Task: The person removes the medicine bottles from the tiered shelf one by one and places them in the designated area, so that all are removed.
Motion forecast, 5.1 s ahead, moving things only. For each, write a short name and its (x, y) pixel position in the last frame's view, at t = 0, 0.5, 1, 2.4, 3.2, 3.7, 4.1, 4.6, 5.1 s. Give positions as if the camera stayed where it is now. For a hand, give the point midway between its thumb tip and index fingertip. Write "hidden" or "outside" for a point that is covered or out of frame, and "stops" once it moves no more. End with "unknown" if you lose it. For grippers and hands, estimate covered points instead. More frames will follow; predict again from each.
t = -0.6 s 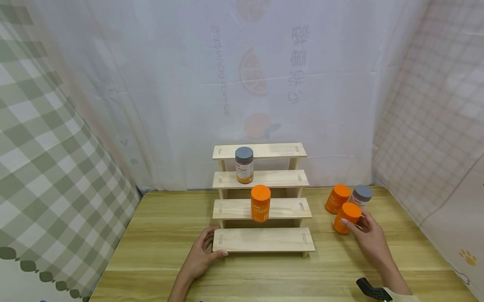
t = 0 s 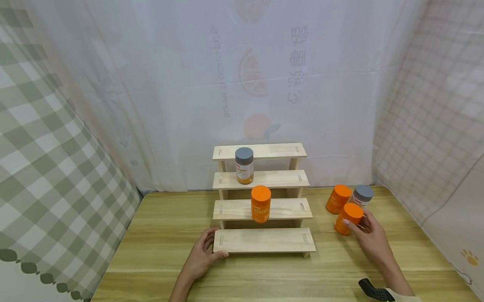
right hand: (357, 214) (360, 205) (353, 193) (298, 165) (271, 152) (259, 156) (252, 156) (246, 159) (242, 161)

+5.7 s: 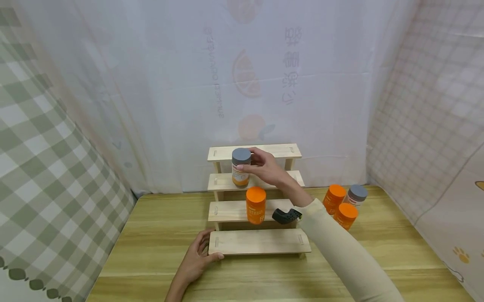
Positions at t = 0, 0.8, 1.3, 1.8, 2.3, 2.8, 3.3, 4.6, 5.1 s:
white medicine bottle with gray cap: (241, 167) (261, 167) (279, 170) (301, 172) (321, 174) (345, 177) (365, 185) (372, 215) (369, 219)
right hand: (243, 161) (265, 161) (285, 163) (310, 165) (330, 168) (356, 172) (379, 179) (383, 209) (380, 213)

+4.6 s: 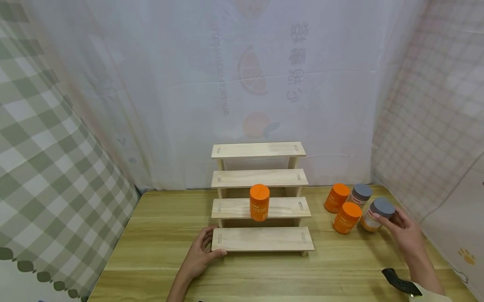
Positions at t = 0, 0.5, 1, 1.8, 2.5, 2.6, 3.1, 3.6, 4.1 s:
right hand: (388, 209) (384, 213) (383, 214) (386, 200) (358, 196) (351, 197) (324, 197) (313, 196) (294, 200)

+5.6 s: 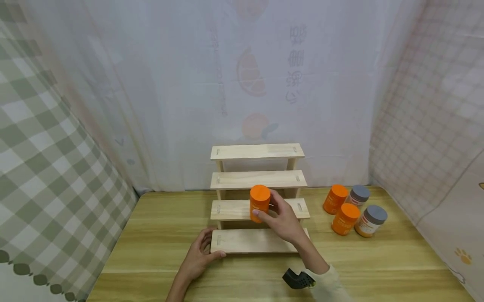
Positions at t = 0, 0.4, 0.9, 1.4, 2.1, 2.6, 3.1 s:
orange medicine bottle: (259, 204) (265, 203) (286, 202) (321, 202) (358, 214) (362, 229) (361, 238)
right hand: (261, 202) (267, 201) (289, 200) (325, 202) (362, 212) (367, 225) (368, 234)

